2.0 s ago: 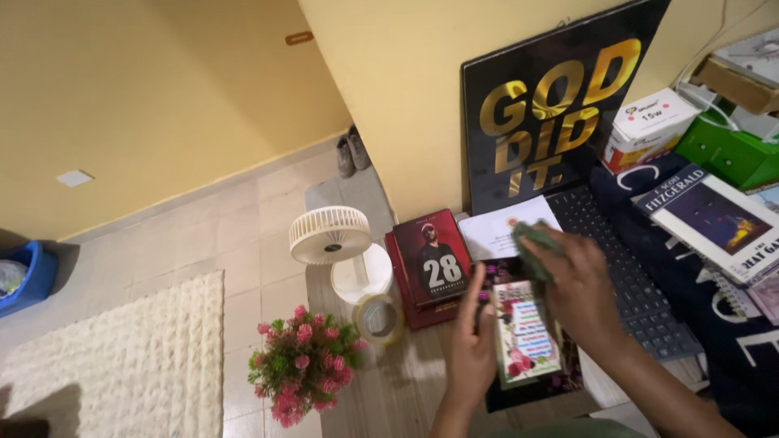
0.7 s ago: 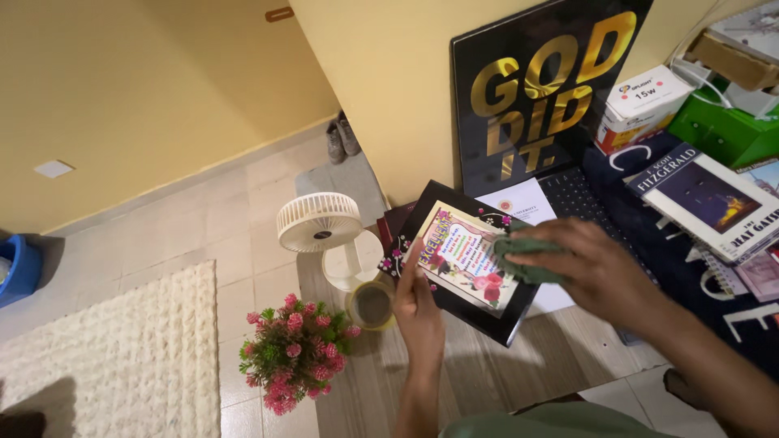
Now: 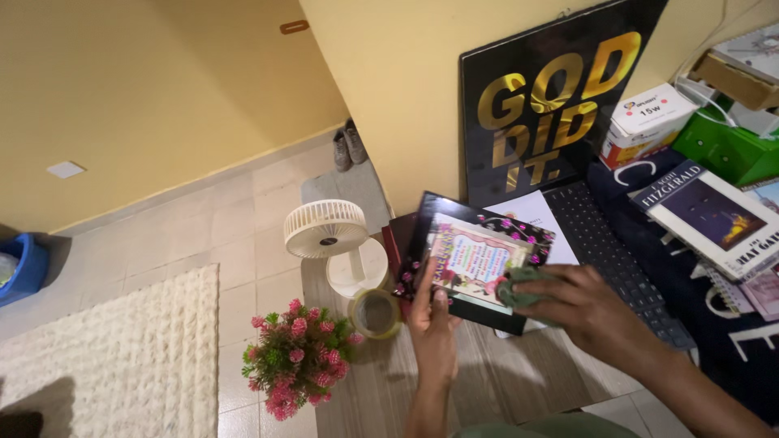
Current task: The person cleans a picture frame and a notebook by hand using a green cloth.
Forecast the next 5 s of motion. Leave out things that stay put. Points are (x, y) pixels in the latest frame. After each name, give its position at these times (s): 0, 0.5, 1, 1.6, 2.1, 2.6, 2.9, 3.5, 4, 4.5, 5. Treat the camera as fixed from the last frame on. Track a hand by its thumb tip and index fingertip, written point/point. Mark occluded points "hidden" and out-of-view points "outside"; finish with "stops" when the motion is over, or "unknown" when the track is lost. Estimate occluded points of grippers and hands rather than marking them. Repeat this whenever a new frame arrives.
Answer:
black floral picture frame: (475, 262) (489, 279) (536, 331) (518, 324) (491, 310) (503, 311) (533, 346) (536, 360) (531, 350) (535, 351) (517, 333)
green cloth: (521, 287) (504, 360) (551, 242) (530, 246) (523, 311) (481, 356) (494, 318) (494, 300) (504, 279) (500, 274) (533, 270)
left hand: (441, 291)/(434, 261) (444, 293)/(442, 266) (479, 311)/(488, 281) (477, 298)/(491, 284) (439, 294)/(453, 281) (453, 291)/(457, 263) (461, 296)/(490, 268) (516, 327)/(458, 269) (514, 328)/(464, 270) (518, 323)/(467, 264) (490, 305)/(483, 276)
right hand: (547, 317)/(521, 312) (538, 384)/(516, 381) (553, 270)/(534, 249) (553, 269)/(521, 247) (539, 344)/(510, 325) (518, 391)/(478, 383) (501, 353)/(489, 341) (503, 319)/(485, 302) (508, 303)/(489, 285) (511, 296)/(489, 285) (531, 295)/(516, 262)

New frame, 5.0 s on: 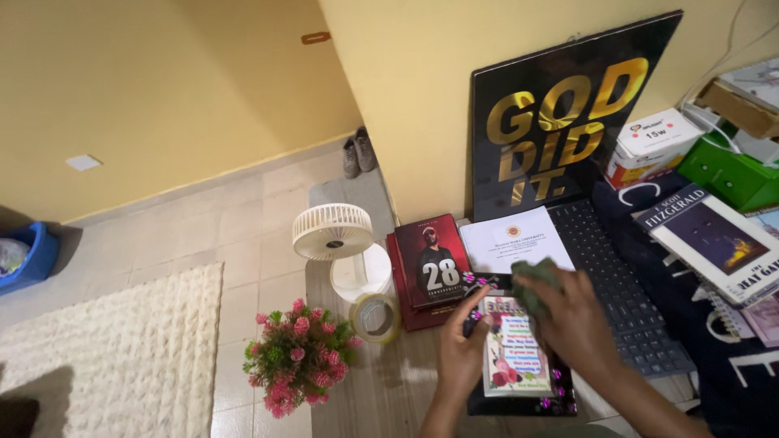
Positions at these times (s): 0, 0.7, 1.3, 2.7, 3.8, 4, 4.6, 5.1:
black floral picture frame: (516, 346) (493, 304) (468, 308) (476, 311) (532, 352) (532, 354) (526, 347) (509, 344)
green cloth: (536, 285) (481, 344) (561, 313) (502, 321) (504, 274) (494, 311) (488, 305) (525, 285)
left hand: (491, 317)/(486, 288) (452, 291)/(454, 272) (425, 297)/(426, 281) (446, 295)/(443, 263) (519, 343)/(467, 273) (488, 313)/(457, 278) (485, 320)/(464, 274) (473, 321)/(454, 283)
right hand: (532, 310)/(519, 276) (508, 364)/(478, 350) (556, 298)/(551, 288) (517, 358)/(487, 319) (520, 298)/(489, 272) (520, 328)/(482, 308) (516, 317)/(484, 294) (542, 303)/(517, 272)

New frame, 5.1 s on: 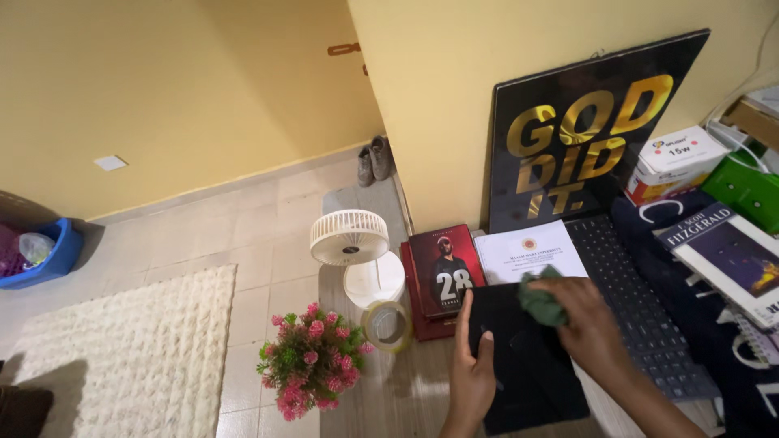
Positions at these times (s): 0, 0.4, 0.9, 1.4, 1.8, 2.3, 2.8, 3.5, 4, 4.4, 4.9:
black floral picture frame: (523, 356) (474, 324) (481, 327) (485, 313) (476, 323) (489, 327) (515, 339) (546, 362) (523, 345) (479, 326) (507, 304)
green cloth: (540, 298) (487, 373) (526, 314) (480, 340) (504, 330) (520, 326) (505, 312) (506, 325) (537, 304) (492, 375) (488, 337)
left hand: (488, 332)/(469, 293) (427, 317)/(412, 292) (435, 310)/(419, 284) (439, 304)/(431, 280) (432, 310)/(427, 288) (441, 309)/(437, 286) (475, 314)/(470, 291) (481, 325)/(488, 289) (467, 321)/(465, 292) (430, 321)/(433, 297) (472, 310)/(472, 279)
right hand: (558, 317)/(532, 284) (515, 385)/(478, 374) (550, 333)/(516, 303) (504, 366)/(468, 333) (529, 348)/(497, 323) (551, 346)/(508, 316) (526, 327)/(499, 295) (520, 336)/(492, 314) (558, 330)/(525, 294) (519, 399)/(484, 380) (514, 369)/(486, 341)

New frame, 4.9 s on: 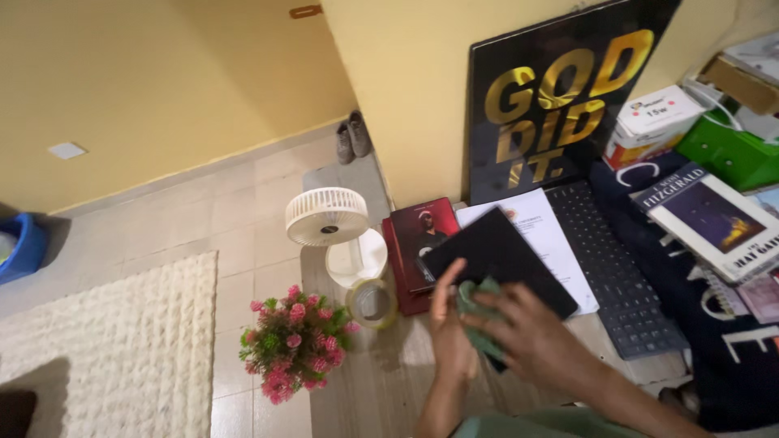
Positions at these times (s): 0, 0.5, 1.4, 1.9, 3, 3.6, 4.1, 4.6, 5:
black floral picture frame: (499, 282) (481, 296) (503, 289) (540, 329) (520, 287) (540, 309) (541, 294) (580, 319) (542, 312)
green cloth: (481, 316) (513, 297) (543, 282) (516, 242) (492, 339) (567, 222) (496, 355) (518, 270) (576, 263)
left hand: (464, 290)/(463, 258) (446, 297)/(454, 283) (509, 304)/(500, 265) (535, 342)/(493, 273) (467, 303)/(457, 268) (486, 318)/(479, 280) (470, 315)/(479, 279) (554, 330)/(517, 292) (518, 333)/(484, 294)
right hand: (508, 346)/(479, 320) (531, 325)/(511, 300) (520, 300)/(529, 271) (520, 276)/(502, 246) (520, 371)/(495, 359) (588, 263)/(564, 236) (556, 396)/(525, 381) (559, 306)/(536, 291) (599, 292)/(583, 277)

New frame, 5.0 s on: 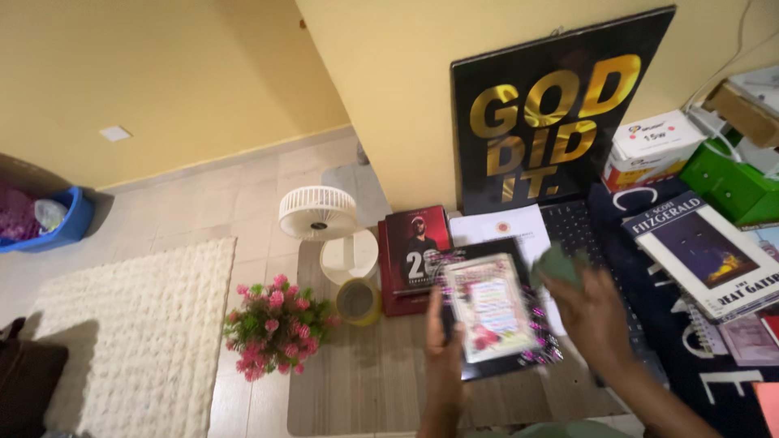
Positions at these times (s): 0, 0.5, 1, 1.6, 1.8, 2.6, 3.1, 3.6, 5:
black floral picture frame: (489, 308) (443, 283) (452, 277) (457, 304) (457, 302) (401, 202) (403, 189) (403, 196) (405, 190)
green cloth: (555, 268) (536, 351) (563, 368) stops
left hand: (463, 325)/(438, 286) (423, 309)/(391, 273) (405, 292)/(433, 271) (432, 321)/(438, 266) (433, 321)/(442, 272) (378, 193)/(406, 192) (376, 184)/(390, 189) (373, 194)/(387, 199) (381, 190)/(386, 197)
right hand: (555, 295)/(539, 279) (539, 349)/(528, 334) (517, 264)/(502, 266) (504, 277)/(491, 282) (502, 278)/(489, 284) (463, 201)/(457, 208) (450, 195)/(446, 190) (445, 204)/(443, 210) (452, 204)/(452, 198)

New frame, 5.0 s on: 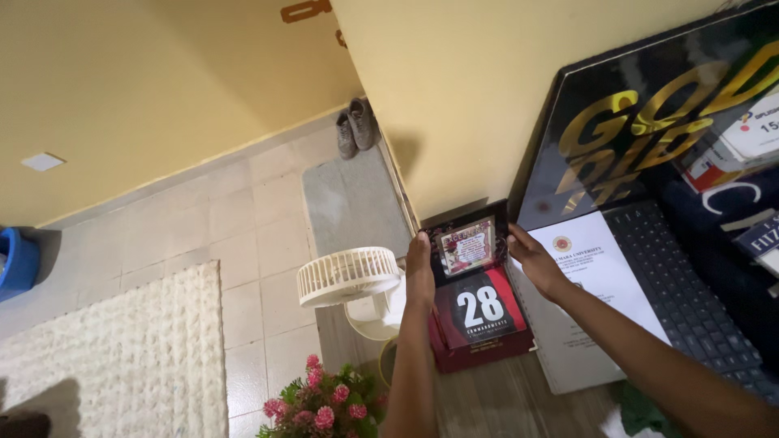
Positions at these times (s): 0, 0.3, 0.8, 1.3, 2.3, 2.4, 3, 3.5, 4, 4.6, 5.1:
green cloth: (643, 410) (632, 402) (615, 389) (614, 395) (525, 422) (514, 409) (482, 394) stops
left hand: (421, 236)/(419, 234) (465, 287)/(424, 278) (565, 417)/(565, 402) outside/(589, 436) outside/(496, 422) outside/(498, 412) outside outside outside outside outside
right hand: (509, 239)/(502, 226) (551, 309)/(547, 288) (639, 395)/(627, 370) (650, 411)/(653, 406) (651, 427)/(639, 422) outside/(641, 434) outside outside outside outside outside

